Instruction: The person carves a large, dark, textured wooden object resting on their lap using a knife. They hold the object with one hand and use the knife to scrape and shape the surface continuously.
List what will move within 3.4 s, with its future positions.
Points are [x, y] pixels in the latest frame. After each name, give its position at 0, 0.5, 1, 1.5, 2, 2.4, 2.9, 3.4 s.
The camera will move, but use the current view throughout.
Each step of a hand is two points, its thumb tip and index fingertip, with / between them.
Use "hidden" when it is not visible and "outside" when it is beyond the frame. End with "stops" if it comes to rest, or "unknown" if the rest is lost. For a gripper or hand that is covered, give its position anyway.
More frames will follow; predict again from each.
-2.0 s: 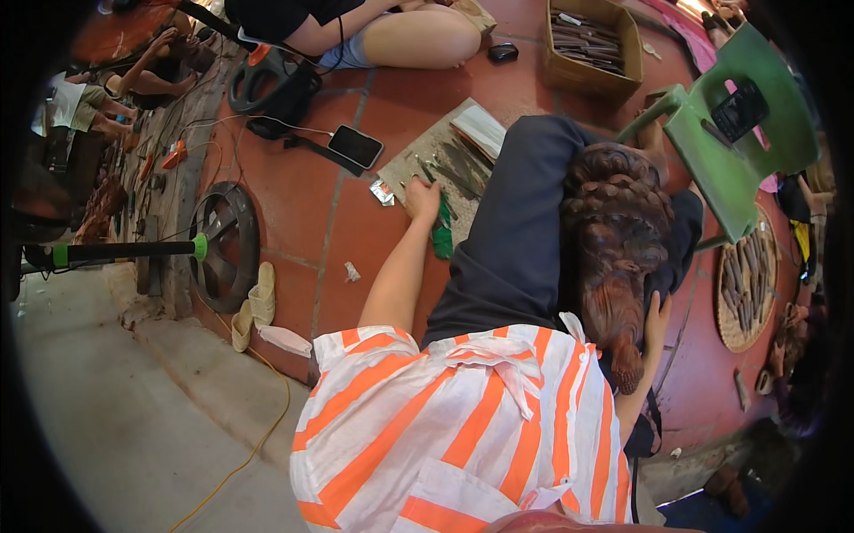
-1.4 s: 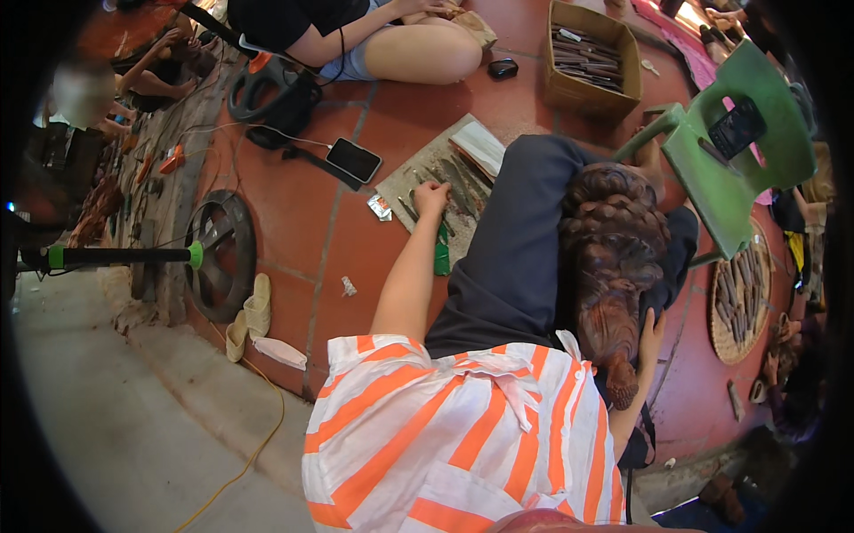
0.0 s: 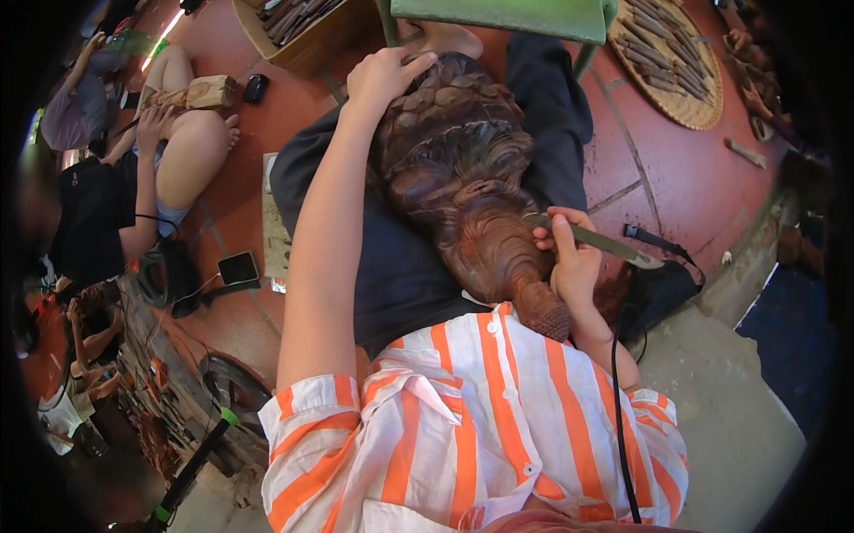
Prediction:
dark carved wooden statue: [467, 187] [456, 225] [475, 240] stops
flat steel carving knife: [592, 240] [563, 283] [566, 187] [566, 175] [568, 176] [571, 174] [568, 176] [565, 170]
left hand: [437, 59]/[408, 61] [469, 87]/[443, 79] [475, 89]/[438, 84] stops
right hand: [558, 215]/[549, 210] [506, 274]/[513, 262] [509, 165]/[509, 166] stops

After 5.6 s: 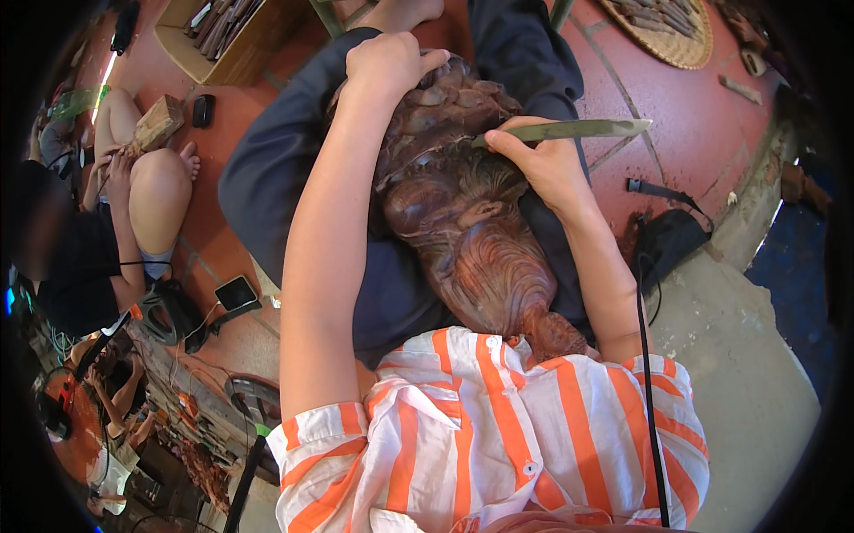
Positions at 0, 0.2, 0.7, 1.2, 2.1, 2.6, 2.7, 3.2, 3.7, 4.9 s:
flat steel carving knife: [562, 131] [557, 131] [555, 128] [557, 126] [562, 138] [549, 143] [563, 145] [569, 150] [558, 158] [556, 152]

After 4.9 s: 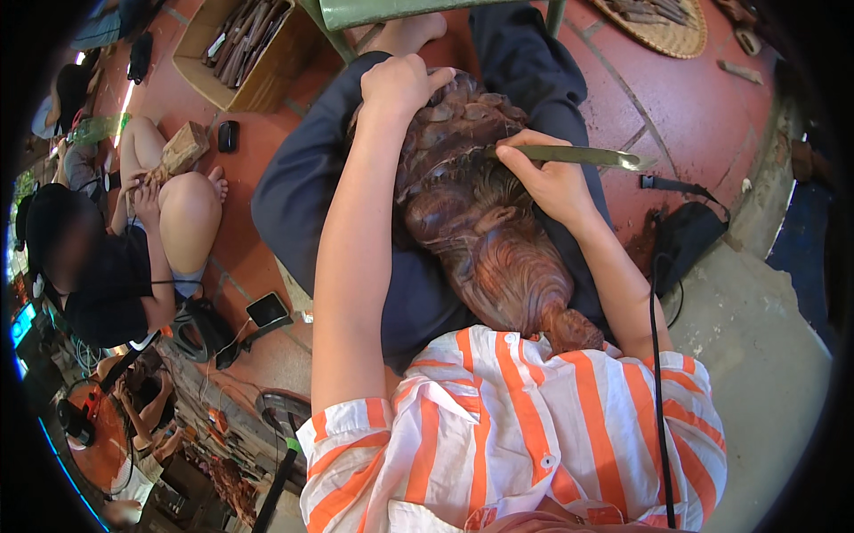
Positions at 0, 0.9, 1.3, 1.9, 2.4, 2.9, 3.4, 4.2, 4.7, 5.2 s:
flat steel carving knife: [563, 155] [567, 160] [565, 148] [560, 147] [563, 144] [560, 144] [561, 127] [563, 125] [553, 130] [563, 127]
right hand: [504, 151]/[504, 153] [506, 158]/[505, 156] [495, 159]/[498, 154] [490, 159]/[494, 153] [495, 158]/[498, 152] [491, 162]/[493, 156] [497, 154]/[495, 148] stops

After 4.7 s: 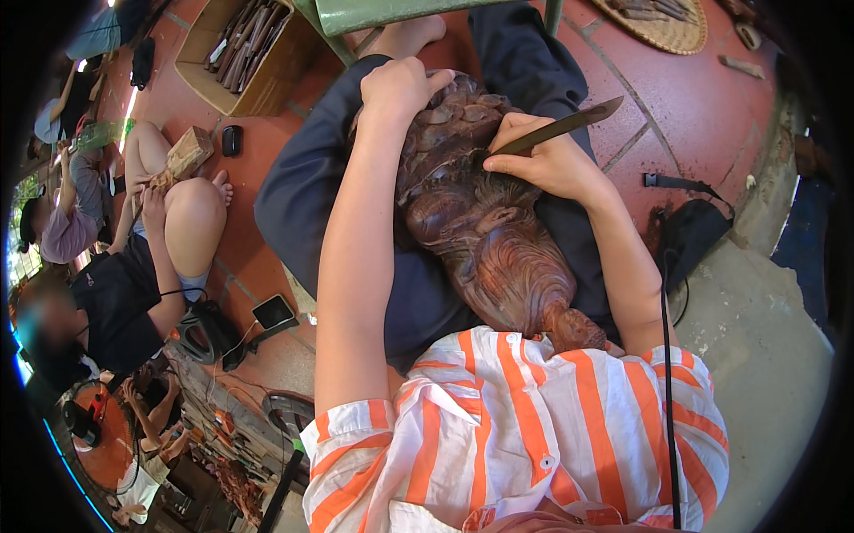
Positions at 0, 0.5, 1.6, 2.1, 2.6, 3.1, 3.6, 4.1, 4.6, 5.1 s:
flat steel carving knife: [552, 129] [563, 126] [584, 146] [568, 172] [555, 179] [556, 177] [565, 178] [563, 179] [560, 177] [578, 162]
right hand: [495, 161]/[493, 153] [499, 158]/[501, 151] [520, 152]/[510, 146] [501, 170]/[502, 159] [499, 172]/[503, 161] [502, 173]/[504, 160] [504, 172]/[506, 160] [503, 174]/[505, 162] [504, 171]/[505, 161] [504, 165]/[504, 157]

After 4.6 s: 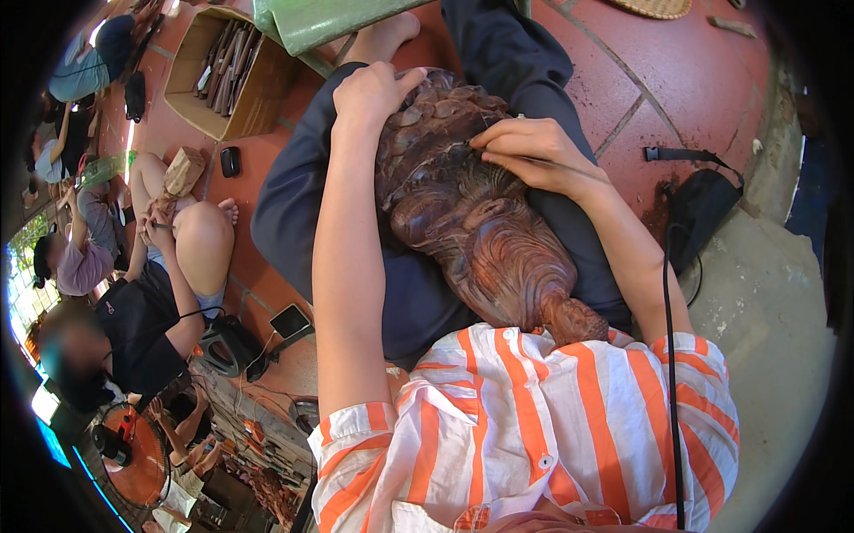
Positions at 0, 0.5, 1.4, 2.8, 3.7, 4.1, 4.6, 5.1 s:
flat steel carving knife: [547, 163] [563, 144] [557, 131] [561, 159] [550, 155] [554, 147] [548, 135] [658, 156]
right hand: [488, 163]/[488, 152] [487, 157]/[487, 148] [484, 151]/[483, 144] [495, 165]/[495, 156] [491, 167]/[492, 153] [491, 163]/[490, 153] [495, 157]/[489, 146] [603, 155]/[595, 137]

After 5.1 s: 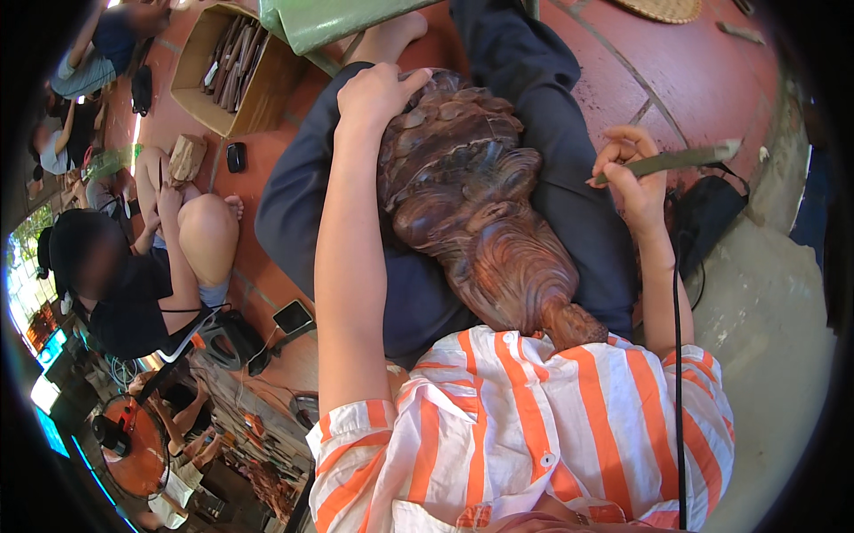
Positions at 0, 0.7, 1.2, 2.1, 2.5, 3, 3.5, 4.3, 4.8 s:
dark carved wooden statue: [471, 212] [447, 216] [446, 210] [457, 177] [465, 186] [473, 188] [476, 187] stops
flat steel carving knife: [664, 161] [683, 157] [647, 149] [617, 140] [574, 146] [546, 168] [534, 140] [533, 110] [538, 111]
left hand: [428, 76]/[396, 83] [396, 83]/[370, 90] [394, 82]/[363, 94] [364, 88]/[341, 115] [395, 69]/[362, 76] [399, 60]/[364, 70] [398, 59]/[369, 64] stops
right hand: [609, 158]/[602, 140] [682, 152]/[670, 110] [651, 135]/[623, 134] [587, 120]/[582, 122] [513, 141]/[514, 132] [476, 152]/[474, 139] [463, 144]/[466, 136] [461, 140]/[466, 129] [462, 132]/[468, 125]

